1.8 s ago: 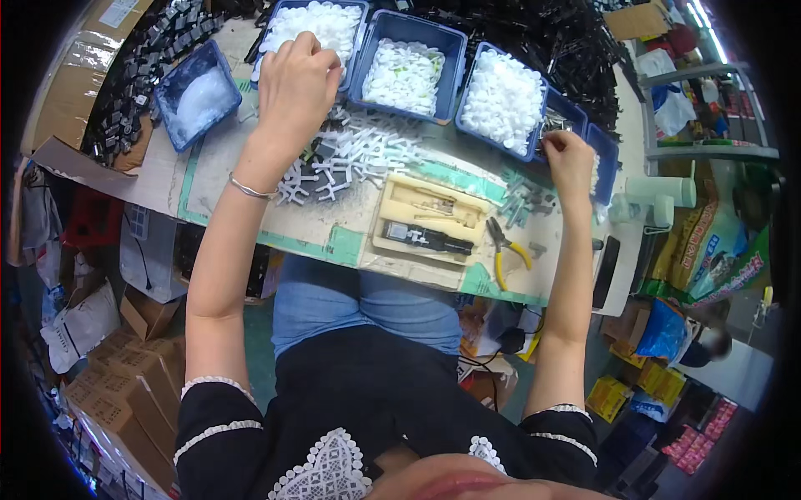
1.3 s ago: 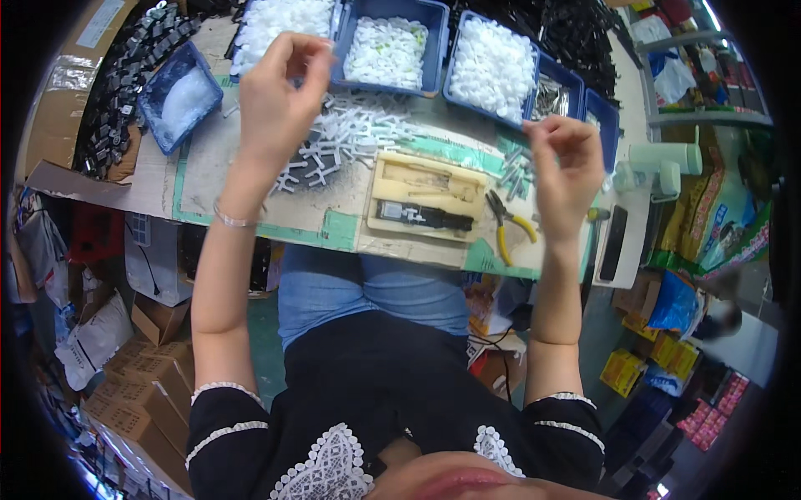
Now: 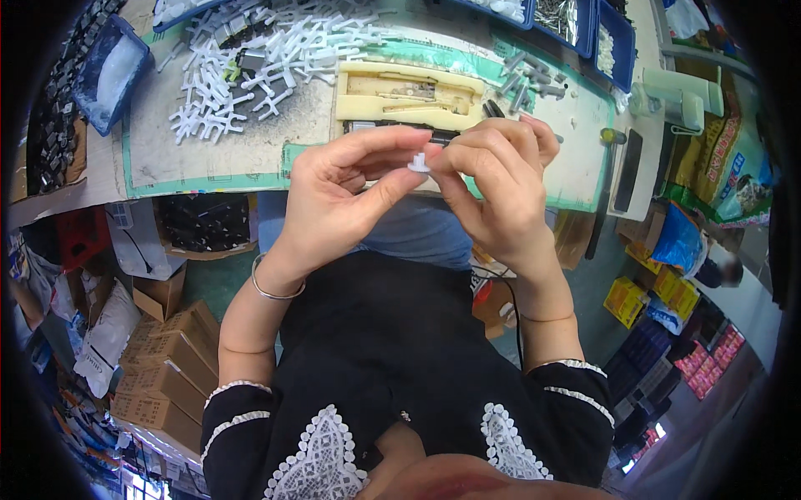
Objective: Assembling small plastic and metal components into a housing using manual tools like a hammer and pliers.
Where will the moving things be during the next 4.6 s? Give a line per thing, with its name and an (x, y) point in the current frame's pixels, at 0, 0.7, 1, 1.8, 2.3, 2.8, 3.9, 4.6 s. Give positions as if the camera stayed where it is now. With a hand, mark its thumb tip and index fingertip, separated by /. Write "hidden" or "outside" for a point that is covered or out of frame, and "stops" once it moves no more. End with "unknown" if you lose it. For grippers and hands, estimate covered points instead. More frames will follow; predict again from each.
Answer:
small white gear: (418, 162) (387, 134) (388, 134) (388, 134) (388, 134) (388, 134) (388, 134) hidden
thin metal pin: (428, 164) (397, 136) (395, 135) hidden hidden hidden hidden hidden
white forked plastic lever: hidden hidden hidden hidden (266, 97) (282, 85) (160, 64) (383, 130)
gray plastic sleeve: hidden (544, 131) (544, 131) (550, 138) (547, 117) (469, 113) (442, 82) (423, 128)
left hand: (415, 185)/(424, 136) (380, 168)/(388, 142) (394, 180)/(400, 154) (267, 119)/(252, 99) (274, 107)/(267, 98) (277, 99)/(276, 86) (144, 82)/(152, 67) (358, 125)/(363, 109)
right hand: (439, 170)/(440, 159) (439, 141)/(433, 136) (442, 151)/(435, 136) (556, 151)/(563, 136) (544, 126)/(547, 117) (457, 128)/(472, 96) (441, 116)/(456, 64) (427, 162)/(430, 121)

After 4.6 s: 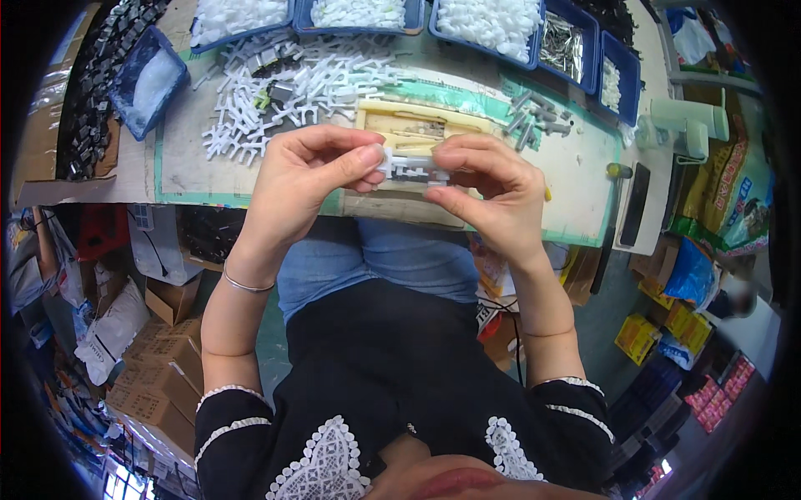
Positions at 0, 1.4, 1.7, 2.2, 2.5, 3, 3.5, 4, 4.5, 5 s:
small hammer with yellow-tipped head: (613, 200) (613, 200) (613, 200) (613, 200) (613, 200) (613, 200) (613, 200) (613, 200) (620, 179) (520, 183)
black housing cover: hidden hidden hidden hidden hidden outside (457, 86) (431, 194) (431, 170) (436, 172)
white forked plastic lever: (394, 162) (425, 171) (420, 168) (420, 168) (420, 168) (420, 168) (420, 168) (420, 168) hidden hidden
gray plastic sleeve: (428, 162) (457, 175) (457, 175) (457, 175) (457, 175) (457, 175) (457, 175) (457, 175) hidden hidden
left hand: (371, 157)/(377, 143) (405, 204)/(413, 173) (292, 47)/(292, 23) outside outside outside (428, 46)/(420, 66) (391, 207)/(411, 185) (403, 185)/(415, 162) (399, 181)/(404, 170)
right hand: (433, 194)/(436, 157) (502, 190)/(518, 174) (595, 166)/(601, 160) (570, 146)/(577, 140) (574, 158)/(579, 152) (546, 144)/(551, 137) (460, 122)/(469, 66) (515, 220)/(545, 174) (616, 183)/(629, 174) (507, 189)/(507, 168)

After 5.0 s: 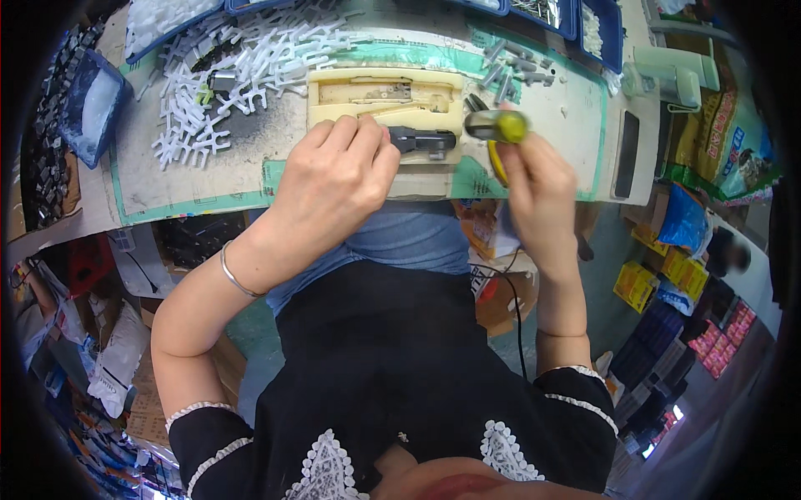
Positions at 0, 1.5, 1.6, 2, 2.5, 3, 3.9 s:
small hammer with yellow-tipped head: (503, 140) (341, 168) (344, 162) (475, 83) (604, 128) (601, 153) (601, 153)
black housing with motor: (400, 142) (400, 142) (400, 142) (400, 142) (408, 137) (447, 142) (463, 172)
black housing cover: (407, 139) hidden hidden (385, 136) (400, 133) (433, 136) (453, 167)
left hand: (366, 155)/(370, 143) (389, 208)/(388, 201) (389, 207)/(389, 198) (376, 202)/(382, 201) (398, 153)/(397, 118) (448, 160)/(450, 118) (470, 176)/(480, 146)
right hand: (490, 149)/(486, 125) (361, 172)/(338, 125) (359, 165)/(338, 120) (464, 100)/(474, 64) (594, 130)/(600, 119) (556, 70)/(559, 69) (514, 163)/(523, 156)

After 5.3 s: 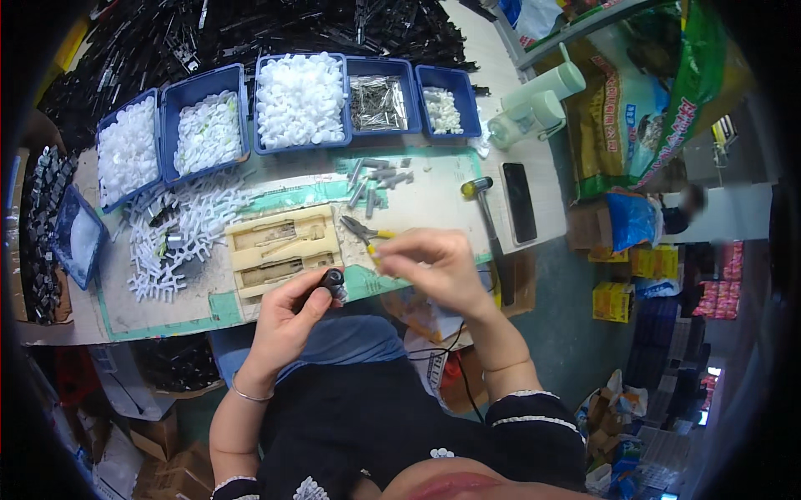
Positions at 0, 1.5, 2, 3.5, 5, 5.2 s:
yellow-handled pliers: (369, 236) (369, 236) (369, 236) (392, 245) (413, 240) (406, 237)
black housing with motor: (323, 287) (296, 309) (300, 307) (281, 292) hidden hidden
black housing cover: (323, 284) (295, 307) (300, 305) (279, 290) hidden hidden
small white cap: (374, 254) (308, 302) (303, 299) (283, 279) hidden hidden
left hand: (328, 292)/(340, 271) (297, 321)/(297, 292) (291, 315)/(293, 292) (284, 296)/(294, 270) (163, 358)/(162, 361) (174, 355)/(165, 359)
right hand: (389, 260)/(381, 249) (319, 310)/(307, 295) (318, 305)/(309, 295) (390, 262)/(398, 257) (416, 218)/(430, 205) (409, 92)/(419, 90)

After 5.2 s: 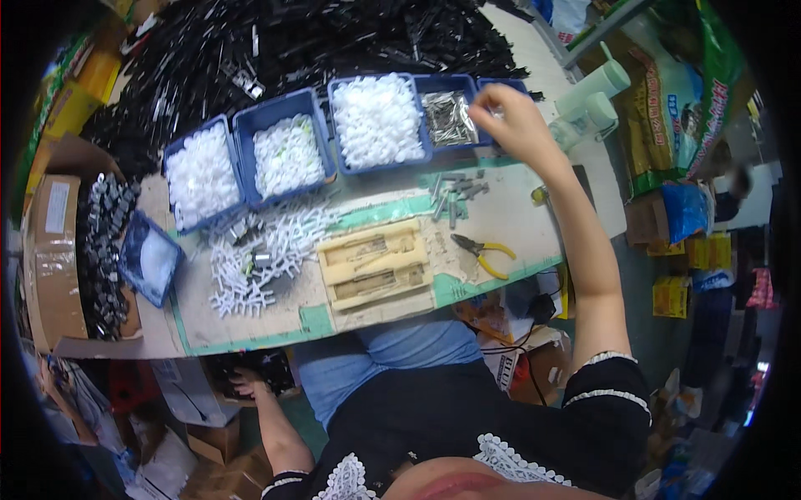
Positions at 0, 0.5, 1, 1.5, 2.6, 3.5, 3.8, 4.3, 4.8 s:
black housing shell: hidden hidden (458, 22) (415, 205) (367, 285) stops
black housing shell: hidden hidden hidden (435, 185) (453, 189) stops
small silver motor: hidden hidden hidden hidden (319, 306) (338, 296) stops
left hand: (239, 380)/(229, 385) (228, 370)/(208, 375) (246, 314)/(228, 304) (253, 271)/(250, 256) (321, 311)/(314, 295) (328, 270)/(312, 266) (359, 183)/(351, 170) (364, 147)/(357, 148) (359, 259)/(365, 244)
right hand: (459, 112)/(467, 108) (395, 44)/(407, 35) (468, 44)/(459, 33) (442, 224)/(432, 206) (401, 306)/(381, 282) (440, 148)/(440, 141) (424, 127)/(427, 124) (426, 111)/(436, 108) (396, 253)/(397, 238)

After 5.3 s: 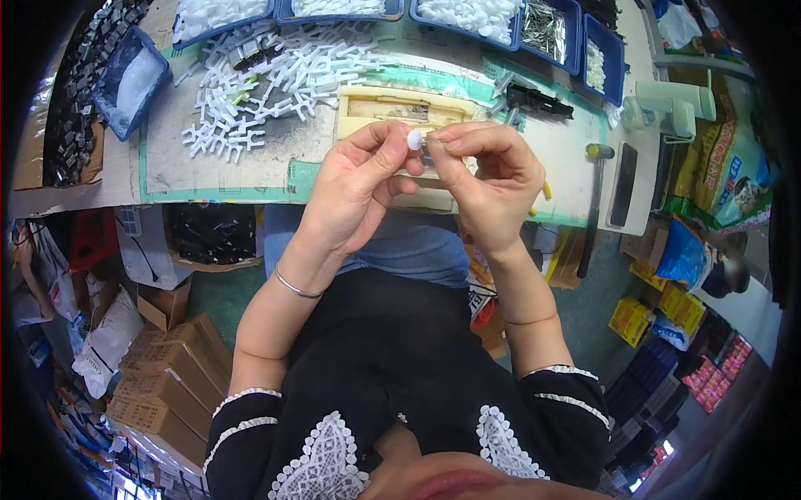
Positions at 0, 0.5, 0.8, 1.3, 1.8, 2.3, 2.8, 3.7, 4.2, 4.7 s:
round white gear: (416, 139) (402, 144) (399, 146) (394, 197) (382, 152) (383, 152) (384, 151) (384, 151) (384, 151) hidden
thin metal pin: (428, 140) (419, 144) (418, 148) (404, 201) (393, 155) hidden hidden hidden hidden hidden
small white gear: hidden hidden hidden hidden hidden hidden hidden hidden (412, 44) (415, 119)
thin metal pin: hidden hidden hidden hidden hidden hidden hidden (490, 45) (459, 66) (422, 122)
left hand: (391, 136)/(411, 131) (378, 139)/(403, 142) (377, 138)/(403, 144) (390, 204)/(385, 191) (372, 179)/(373, 160) (395, 175)/(378, 170) outside outside (397, 34)/(399, 42) (398, 128)/(405, 116)
right hand: (434, 154)/(452, 147) (420, 159)/(440, 148) (421, 161)/(440, 150) (413, 203)/(413, 191) (404, 156)/(403, 147) (544, 21)/(548, 22) (534, 25)/(541, 22) (503, 46)/(504, 37) (459, 81)/(481, 81) (425, 143)/(436, 144)

